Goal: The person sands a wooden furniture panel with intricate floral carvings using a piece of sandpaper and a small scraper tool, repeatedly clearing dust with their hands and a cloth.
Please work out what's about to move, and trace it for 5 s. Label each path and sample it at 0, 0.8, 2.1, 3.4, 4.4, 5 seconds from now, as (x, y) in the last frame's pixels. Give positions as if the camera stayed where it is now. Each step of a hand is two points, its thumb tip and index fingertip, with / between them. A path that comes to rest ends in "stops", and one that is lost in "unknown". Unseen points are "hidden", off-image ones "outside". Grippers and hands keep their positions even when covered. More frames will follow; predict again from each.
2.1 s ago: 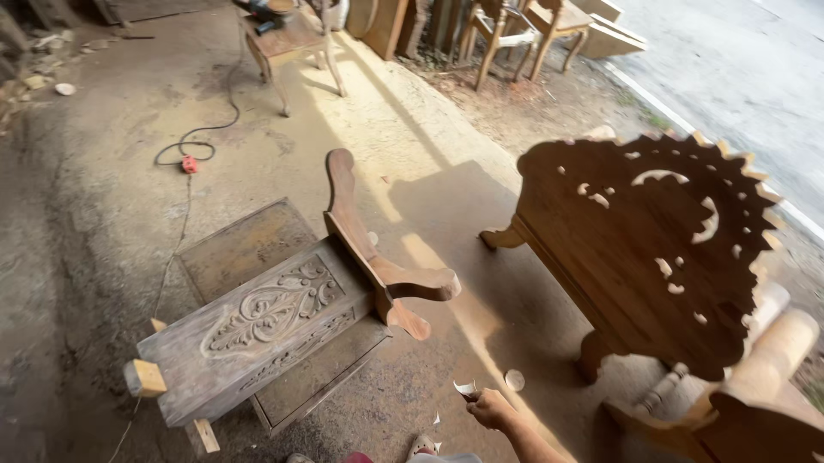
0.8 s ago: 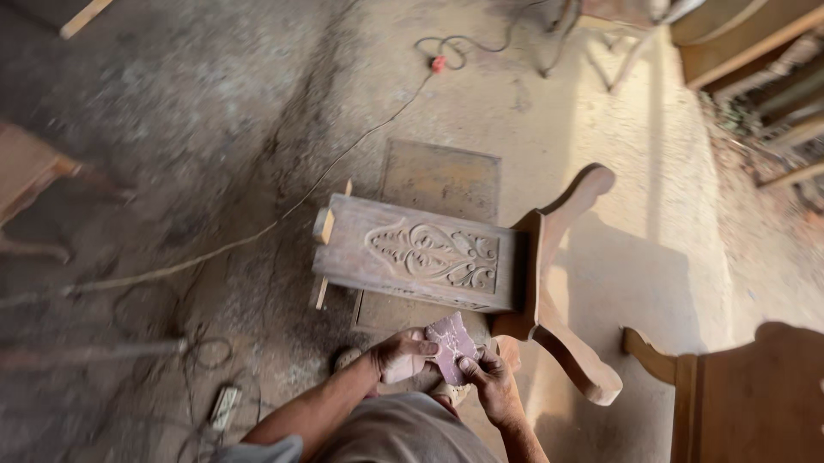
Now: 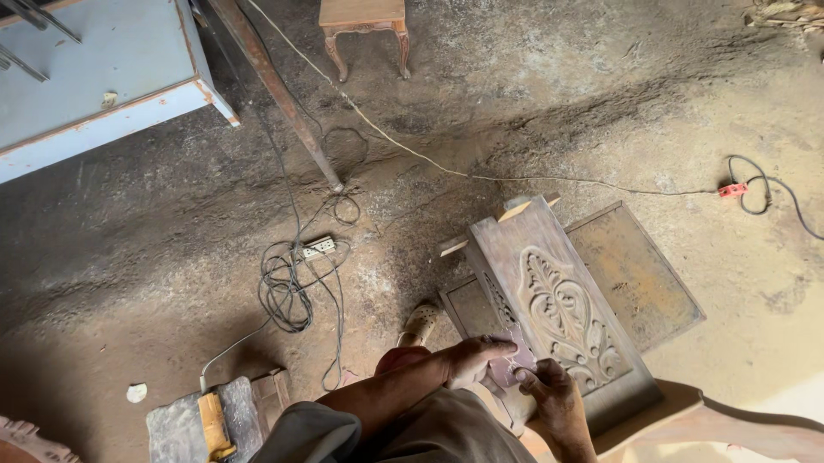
purple sandpaper piece with white backing: (511, 358) (537, 363) (531, 341) (653, 333) (651, 317) (649, 323)
left hand: (516, 347)/(520, 350) (533, 354)/(546, 355) (533, 342)/(519, 345) (648, 337)/(647, 335) (641, 338)/(649, 338) (632, 347)/(642, 343)
right hand: (520, 375)/(525, 379) (529, 383)/(531, 375) (585, 399)/(574, 396) (652, 407)/(634, 410) (648, 411)/(634, 421) (628, 410)/(620, 420)

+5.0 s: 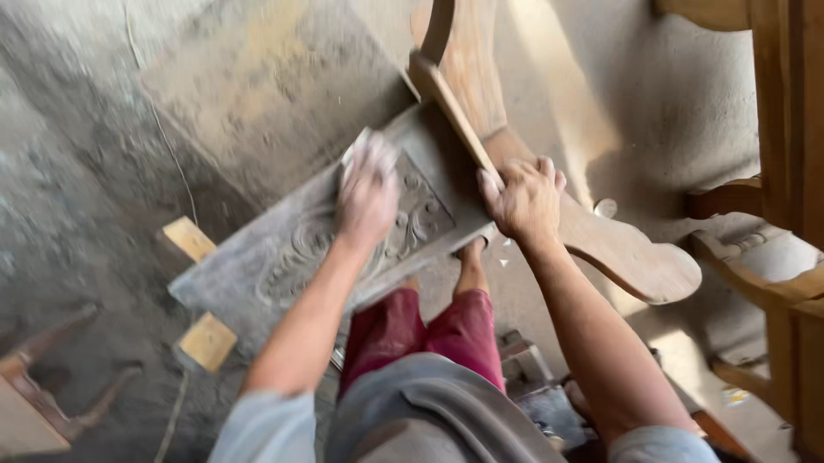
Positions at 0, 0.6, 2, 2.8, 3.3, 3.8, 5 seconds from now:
purple sandpaper piece with white backing: (363, 149) (396, 142) (429, 239) (430, 235) (397, 188) (369, 151) (390, 225)
left hand: (400, 184)/(395, 158) (401, 175)/(406, 148) (440, 248)/(443, 224) (450, 244)/(440, 232) (402, 215)/(395, 236) (386, 186)/(377, 194) (403, 240)/(397, 219)
right hand: (486, 192)/(501, 189) (486, 187)/(504, 187) (490, 170)/(506, 182) (490, 176)/(505, 185) (497, 170)/(510, 184) stops

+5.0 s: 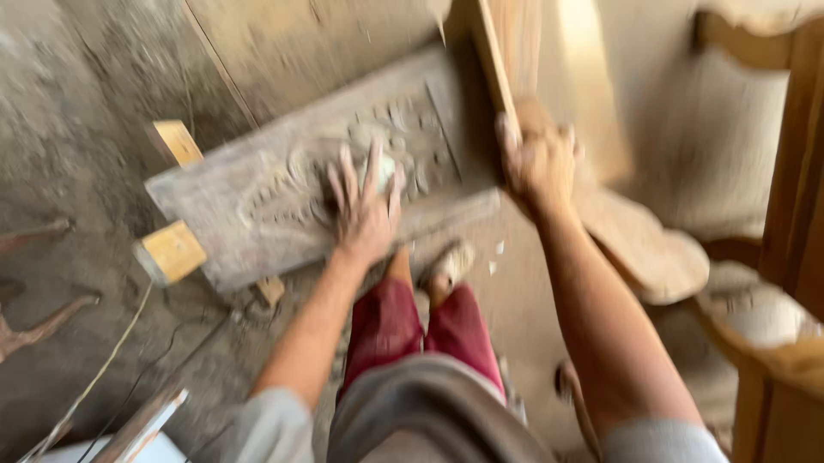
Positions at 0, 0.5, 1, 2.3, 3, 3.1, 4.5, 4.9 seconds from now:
purple sandpaper piece with white backing: (381, 170) (390, 181) (364, 199) (382, 206) (391, 80) (419, 161) (428, 164) (441, 129)
left hand: (393, 187)/(390, 166) (403, 192)/(400, 171) (389, 204)/(382, 173) (402, 203)/(404, 180) (435, 120)/(420, 98) (445, 185)/(442, 165) (444, 201)/(440, 171) (465, 143)/(456, 113)
right hand: (500, 114)/(512, 137) (503, 120)/(517, 143) (509, 122)/(521, 142) (515, 120)/(528, 132) (505, 109)/(523, 141) (510, 111)/(524, 133) (511, 119)/(519, 126) (503, 108)/(512, 133)

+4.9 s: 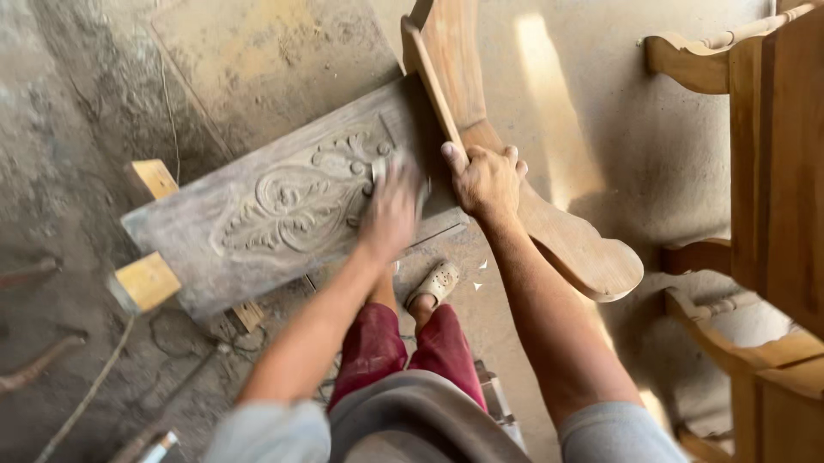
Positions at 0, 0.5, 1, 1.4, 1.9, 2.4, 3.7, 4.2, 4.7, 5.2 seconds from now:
purple sandpaper piece with white backing: (393, 170) (393, 227) (388, 306) (412, 317) (428, 258) (399, 236) (410, 167) (404, 218) (399, 162) (380, 185)
left hand: (416, 180)/(404, 154) (416, 238)/(407, 209) (382, 293)/(384, 281) (397, 316)/(400, 298) (302, 183)/(285, 151) (300, 183)/(276, 158) (311, 202)/(294, 176) (310, 198)/(290, 172) (314, 205)/(296, 180) (307, 209)/(288, 180)
right hand: (444, 147)/(460, 166) (441, 159)/(448, 154) (445, 224)/(448, 196) (415, 327)/(418, 323) (412, 275)/(425, 244) (404, 269)/(405, 234) (413, 206)/(410, 168) (415, 225)/(409, 194) (403, 213)/(396, 176) (385, 228)/(387, 180)

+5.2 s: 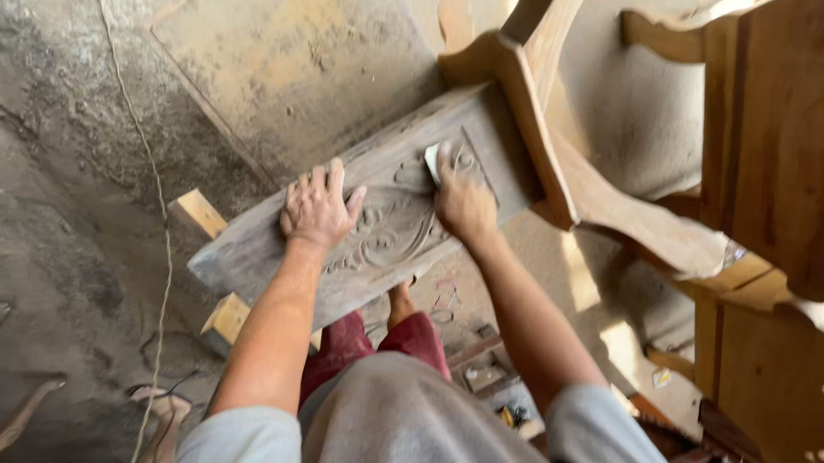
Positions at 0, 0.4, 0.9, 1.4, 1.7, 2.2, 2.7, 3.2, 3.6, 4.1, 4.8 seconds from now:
purple sandpaper piece with white backing: (436, 161) (434, 159) (440, 131) (443, 153) (448, 142) (454, 158) (418, 162) (456, 156) (408, 159) (429, 226) (405, 135)
left hand: (360, 190)/(333, 159) (361, 188)/(333, 159) (365, 177)/(337, 150) (365, 170)/(336, 139) (359, 161)/(332, 135) (353, 169)/(331, 148) (355, 168)/(335, 151) (351, 173)/(334, 161) (339, 169)/(325, 146) (345, 173)/(332, 154) (337, 170)/(325, 165)
right hand: (444, 205)/(442, 155) (444, 203)/(446, 154) (448, 180)/(446, 128) (474, 166)/(437, 147) (476, 156)/(443, 136) (475, 157)/(437, 146) (462, 165)/(437, 155) (480, 174)/(433, 162) (458, 184)/(421, 168) (440, 225)/(420, 180) (399, 176)/(411, 139)

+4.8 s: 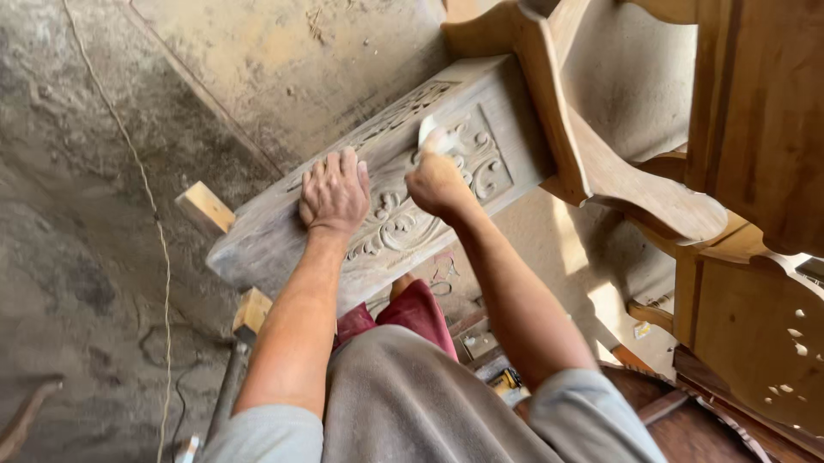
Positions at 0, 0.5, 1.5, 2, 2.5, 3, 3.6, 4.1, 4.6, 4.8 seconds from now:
purple sandpaper piece with white backing: (431, 134) (406, 182) (465, 155) (492, 151) (490, 152) (489, 131) (488, 121) (498, 139) (495, 108) (474, 156)
left hand: (365, 168)/(351, 163) (367, 173)/(353, 150) (366, 166)/(343, 138) (366, 155)/(343, 132) (367, 165)/(343, 148) (370, 162)/(347, 143) (365, 155)/(344, 135) (359, 156)/(337, 136) (356, 157)/(334, 137) (357, 163)/(334, 142)
right hand: (425, 174)/(436, 138) (429, 202)/(425, 163) (490, 183)/(481, 135) (510, 177)/(482, 144) (512, 178)/(486, 135) (508, 169)/(488, 127) (502, 163)/(488, 117) (518, 163)/(486, 126) (511, 165)/(495, 123) (489, 192)/(475, 165)

